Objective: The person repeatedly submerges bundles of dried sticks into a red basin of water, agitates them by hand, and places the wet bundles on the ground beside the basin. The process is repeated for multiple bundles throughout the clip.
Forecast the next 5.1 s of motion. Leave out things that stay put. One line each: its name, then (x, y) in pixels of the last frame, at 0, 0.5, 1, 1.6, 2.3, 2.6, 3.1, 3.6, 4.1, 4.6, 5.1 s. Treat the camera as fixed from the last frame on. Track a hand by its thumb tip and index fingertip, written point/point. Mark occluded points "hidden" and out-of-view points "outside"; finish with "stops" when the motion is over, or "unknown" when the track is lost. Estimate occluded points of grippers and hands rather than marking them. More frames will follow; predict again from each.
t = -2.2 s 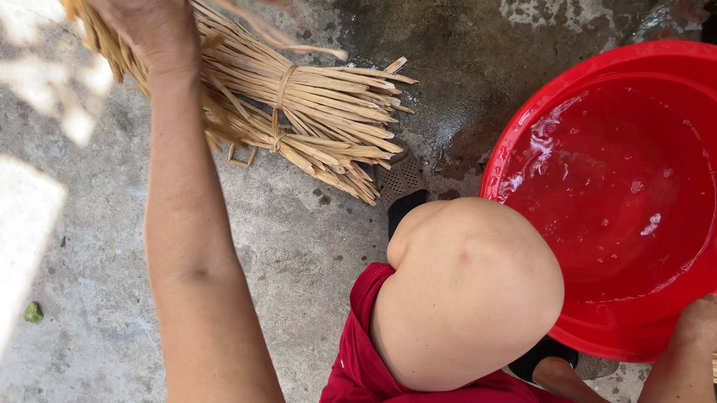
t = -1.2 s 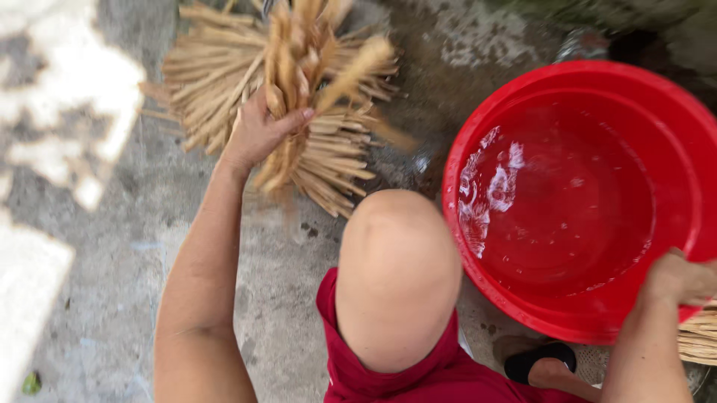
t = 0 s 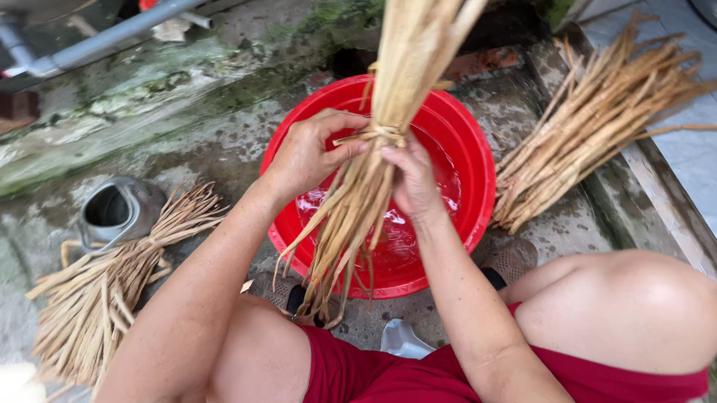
long bundle of dried stalks: (379, 146) (367, 159) (390, 163) (396, 165) (399, 156) (386, 170) (270, 160) (284, 141) (325, 182) (350, 189) (371, 201)
left hand: (365, 148)/(360, 117) (364, 169)/(352, 164) (351, 164)/(335, 144) (363, 152)/(371, 165) (396, 212)/(376, 136) (405, 196)/(401, 162) (303, 175)/(300, 152) (296, 158)/(341, 134) (347, 227)/(328, 220) (376, 207)/(359, 212) (368, 204)/(363, 214)
right hand: (384, 149)/(377, 117) (369, 160)/(387, 132) (379, 161)/(395, 145) (384, 156)/(398, 137) (405, 143)/(397, 127) (405, 144)/(390, 137) (461, 146)/(447, 147) (587, 129)/(565, 124) (422, 145)/(415, 149) (378, 206)/(387, 208) (387, 211)/(407, 209)

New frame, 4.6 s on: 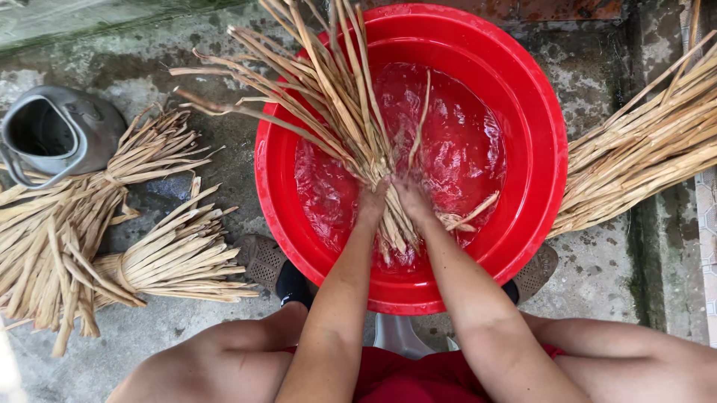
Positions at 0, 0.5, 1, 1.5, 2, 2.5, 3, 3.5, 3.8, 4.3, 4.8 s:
long bundle of dried stalks: (356, 134) (379, 149) (374, 132) (382, 131) (385, 132) (388, 131) (375, 133) (376, 139) (378, 142) (341, 140) outside
small bunch of dried stalks: hidden hidden hidden hidden hidden hidden hidden hidden hidden (442, 156) (462, 146)
left hand: (389, 174)/(365, 171) (382, 171)/(370, 175) (329, 157)/(330, 155) (337, 170)/(332, 169) (346, 174)/(346, 166) (357, 177)/(346, 180) (373, 180)/(352, 177) (391, 182)/(362, 179) (387, 184)/(359, 177) (370, 167)/(331, 165) outside
right hand: (392, 174)/(399, 172) (401, 180)/(421, 176) (452, 151)/(465, 145) (448, 159)/(454, 149) (413, 181)/(430, 179) (416, 192)/(420, 179) (456, 135)/(471, 120) (389, 186)/(409, 178) (398, 191)/(399, 185) (428, 180)/(421, 181) (435, 171)/(433, 173)

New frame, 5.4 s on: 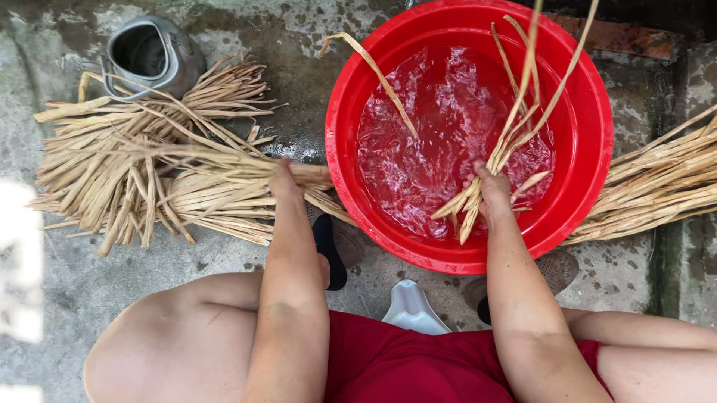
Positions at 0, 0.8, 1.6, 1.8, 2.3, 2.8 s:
long bundle of dried stalks: (230, 168) (239, 147) stops
small bunch of dried stalks: (506, 140) (445, 154) (493, 149) (498, 154) (455, 121) (429, 126)
left hand: (283, 154)/(282, 164) (411, 126)/(379, 120) (416, 133)/(417, 142) (411, 168)/(408, 175) (455, 152)/(465, 167) (453, 149)/(449, 158)
right hand: (477, 161)/(477, 165) (429, 188)/(442, 183) (472, 172)/(469, 171) (468, 170)/(469, 169) (450, 140)/(448, 143) (480, 139)/(479, 140)

